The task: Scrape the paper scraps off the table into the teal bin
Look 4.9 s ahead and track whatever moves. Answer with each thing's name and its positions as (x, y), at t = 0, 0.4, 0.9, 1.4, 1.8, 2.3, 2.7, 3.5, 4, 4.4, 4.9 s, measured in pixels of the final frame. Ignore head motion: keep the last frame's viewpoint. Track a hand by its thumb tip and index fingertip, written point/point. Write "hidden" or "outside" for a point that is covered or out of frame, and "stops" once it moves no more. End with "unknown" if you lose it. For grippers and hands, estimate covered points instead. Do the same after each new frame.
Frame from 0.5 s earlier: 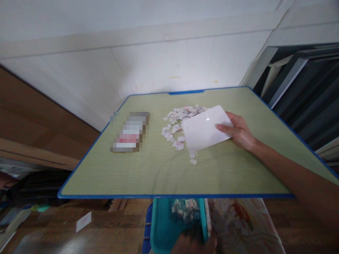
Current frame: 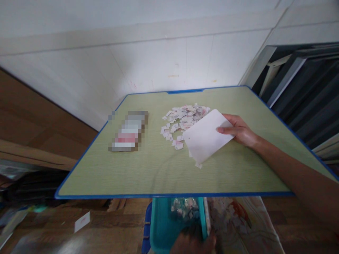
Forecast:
white plastic card: (208, 135) (209, 127) (213, 131) (217, 142) (222, 146) (222, 136) (222, 156) (223, 150) (222, 157) (214, 139) (214, 141)
small paper scrap: (199, 165) (203, 161) (203, 161) (218, 174) (229, 191) (229, 191) hidden hidden hidden hidden hidden
small paper scrap: (191, 155) (191, 155) (191, 155) (191, 155) (191, 155) (191, 155) (191, 155) (191, 155) (197, 161) (203, 167) (210, 174)
small paper scrap: hidden hidden hidden hidden hidden (218, 168) (231, 189) (230, 188) hidden hidden hidden
right hand: (218, 131)/(211, 121) (220, 126)/(215, 118) (223, 126)/(217, 118) (226, 134)/(214, 125) (231, 136)/(219, 128) (231, 129)/(221, 120) (231, 143)/(217, 137) (233, 140)/(219, 132) (231, 147)/(217, 140) (225, 133)/(215, 124) (224, 135)/(214, 125)

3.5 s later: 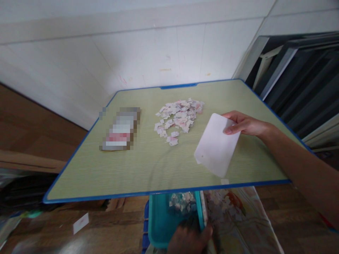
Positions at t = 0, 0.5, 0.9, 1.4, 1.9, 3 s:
white plastic card: (218, 144) (216, 152) (208, 134) (208, 136) (211, 150) (208, 119)
small paper scrap: (198, 161) (201, 164) (203, 166) (205, 169) (217, 187) hidden
right hand: (227, 133)/(213, 127) (225, 140)/(211, 135) (219, 127)/(209, 118) (218, 129)/(208, 120) (221, 139)/(206, 132) (220, 116)/(213, 108)

